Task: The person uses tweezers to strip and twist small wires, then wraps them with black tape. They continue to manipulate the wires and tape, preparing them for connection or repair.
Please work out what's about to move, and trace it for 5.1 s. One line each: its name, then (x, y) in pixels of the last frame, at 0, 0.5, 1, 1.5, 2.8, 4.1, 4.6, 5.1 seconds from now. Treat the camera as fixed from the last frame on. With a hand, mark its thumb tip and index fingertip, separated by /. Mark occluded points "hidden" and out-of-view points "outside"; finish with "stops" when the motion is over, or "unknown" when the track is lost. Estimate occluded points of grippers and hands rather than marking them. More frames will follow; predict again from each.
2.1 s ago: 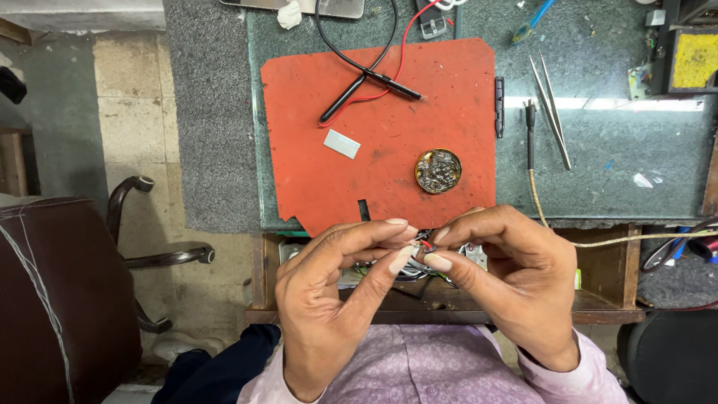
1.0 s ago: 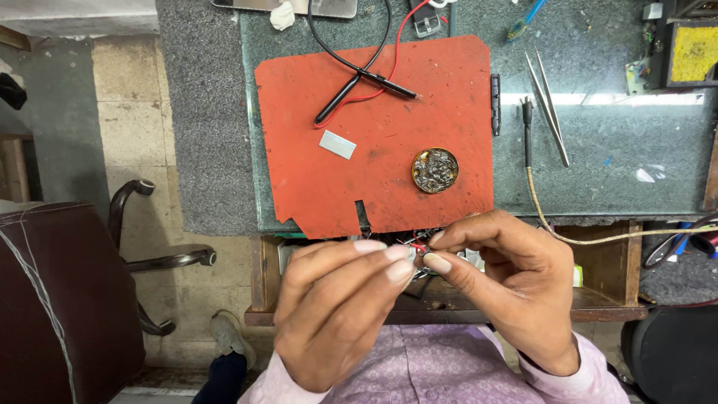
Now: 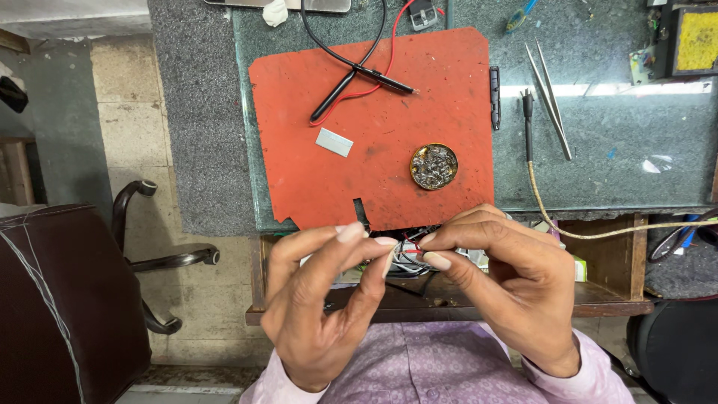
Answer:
left hand: (385, 254)/(348, 222) (409, 274)/(356, 188) (377, 250)/(318, 176) (409, 269)/(371, 195) (417, 260)/(409, 225) (397, 254)/(352, 188) (408, 258)/(368, 193) (394, 254)/(329, 186)

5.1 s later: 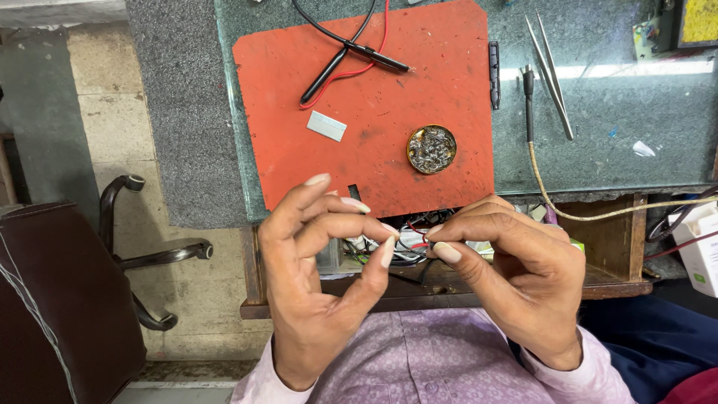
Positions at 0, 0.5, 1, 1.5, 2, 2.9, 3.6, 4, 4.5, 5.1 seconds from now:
short thin red wire with small black piece: (424, 245) (425, 247) (427, 248) (424, 248) (425, 258) (429, 255) (439, 256) (438, 261) (429, 260) (435, 255)
left hand: (390, 248)/(319, 180) (407, 253)/(349, 175) (396, 251)/(363, 187) (402, 261)/(372, 186) (405, 275)/(387, 198) (412, 274)/(389, 199) (422, 289)/(388, 212) (421, 275)/(383, 213) (394, 265)/(331, 226) (389, 270)/(322, 252)
right hand: (441, 251)/(441, 233) (442, 251)/(443, 236) (446, 247)/(444, 234) (443, 251)/(441, 236) (439, 248)/(435, 237) (445, 263)/(442, 236) (449, 259)/(449, 240) (448, 266)/(449, 245) (455, 262)/(461, 249) (445, 281)/(451, 251)

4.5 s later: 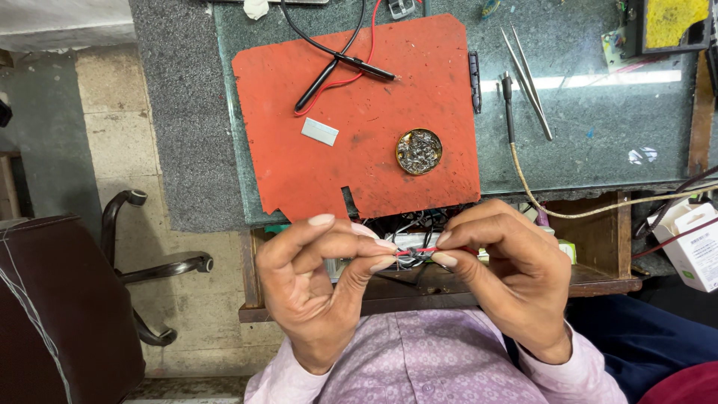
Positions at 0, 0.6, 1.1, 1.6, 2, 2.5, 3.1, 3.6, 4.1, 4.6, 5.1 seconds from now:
short thin red wire with small black piece: (417, 252) (423, 248) (419, 257) (417, 255) (414, 252) (422, 259) (422, 261) (415, 255) (411, 255) (443, 236) (426, 217)
left hand: (385, 258)/(322, 220) (380, 263)/(314, 245) (387, 267)/(351, 251) (385, 260)/(322, 248) (382, 259)/(318, 254) (381, 256)/(313, 266) (379, 250)/(319, 273) (378, 248)/(324, 283) (379, 249)/(325, 283) (350, 236)/(333, 203) (419, 240)/(417, 211)
right hand: (444, 255)/(449, 242) (435, 274)/(440, 245) (441, 249)/(437, 252) (443, 247)/(444, 252) (434, 254)/(443, 244) (436, 271)/(444, 233) (437, 265)/(438, 241) (437, 257)/(439, 239) (437, 256)/(439, 259) (457, 233)/(452, 246) (443, 233)/(429, 251)

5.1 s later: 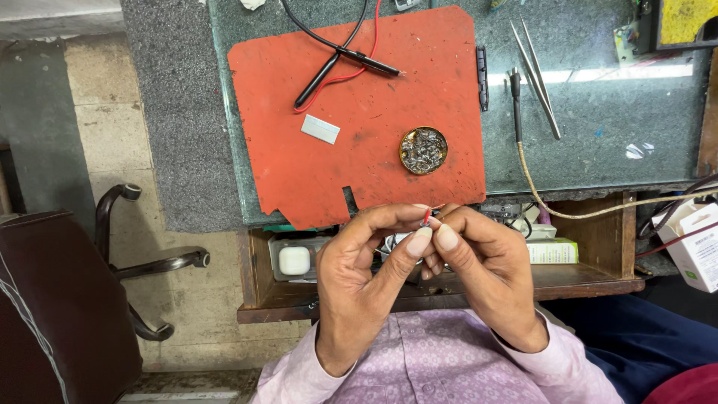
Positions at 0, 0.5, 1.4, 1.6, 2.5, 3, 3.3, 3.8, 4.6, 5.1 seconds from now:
short thin red wire with small black piece: (427, 218) (431, 218) (433, 231) (431, 231) (427, 226) (426, 227) (426, 227) (423, 210) (391, 177) (398, 177)
left hand: (421, 242)/(418, 212) (420, 237)/(419, 217) (424, 244)/(421, 226) (421, 244)/(413, 227) (421, 242)/(410, 226) (421, 244)/(410, 228) (422, 244)/(410, 229) (408, 220)/(390, 207) (389, 204)/(381, 185) (394, 206)/(383, 191)
right hand: (445, 235)/(430, 252) (470, 225)/(474, 212) (454, 238)/(471, 210) (455, 242)/(475, 213) (445, 235)/(458, 215) (442, 238)/(450, 220) (444, 237)/(451, 223) (429, 222)/(443, 209) (397, 199)/(416, 192) (399, 204)/(418, 196)

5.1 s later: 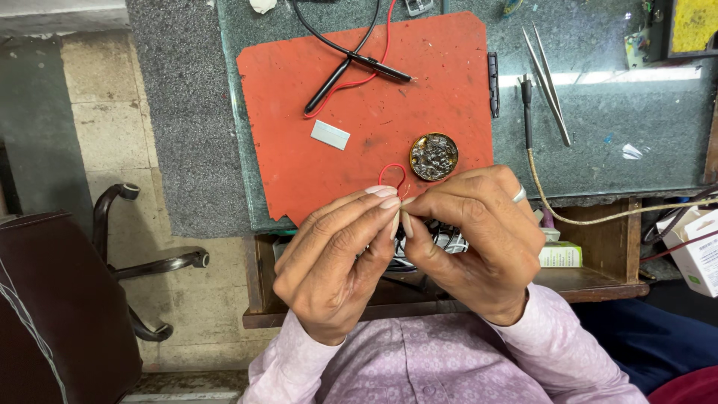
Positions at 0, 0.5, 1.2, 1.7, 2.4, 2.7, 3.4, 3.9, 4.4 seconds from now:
short thin red wire with small black piece: (399, 185) (400, 186) (405, 183) (400, 181) (409, 182) (414, 187) (399, 210) (407, 200) (423, 214)
left hand: (395, 214)/(385, 200) (399, 218)/(386, 204) (402, 216)/(394, 205) (375, 206)/(363, 202) (399, 223)/(393, 210) (394, 223)/(387, 209) (384, 226)/(382, 208) (388, 222)/(391, 206) (401, 215)/(399, 197)
right hand: (399, 212)/(420, 204) (408, 222)/(420, 208) (414, 223)/(425, 208) (439, 213)/(448, 199) (429, 214)/(418, 196) (409, 219)/(412, 199) (409, 218)/(411, 205) (421, 215)/(427, 194) (425, 226)/(461, 201)

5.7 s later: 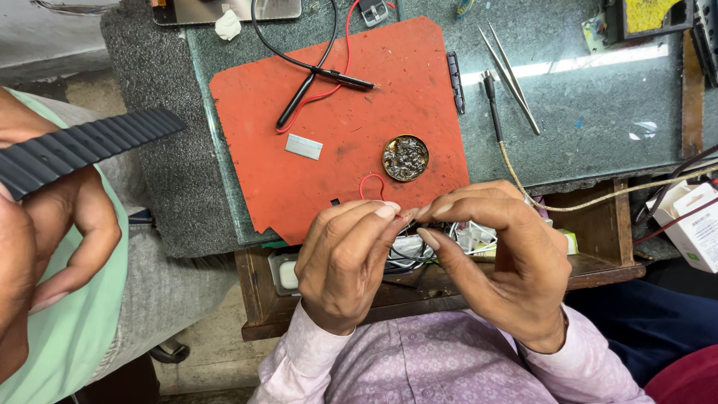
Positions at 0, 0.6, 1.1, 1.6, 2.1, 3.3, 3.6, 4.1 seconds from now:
short thin red wire with small black piece: (385, 198) (390, 200) (399, 197) (408, 215) (405, 214) (398, 228) stops
left hand: (404, 215)/(379, 210) (400, 231)/(394, 223) (395, 225)/(379, 206) (396, 227)/(391, 207) (395, 226)/(389, 206) (379, 228)/(382, 217) (414, 252)/(385, 208) (378, 233)/(374, 219)
right hand: (427, 234)/(447, 210) (427, 235)/(445, 212) (428, 228)/(479, 223) (420, 223)/(484, 227) (408, 228)/(471, 247) (420, 232)/(478, 226) (420, 236)/(475, 230) (421, 229)/(475, 223)

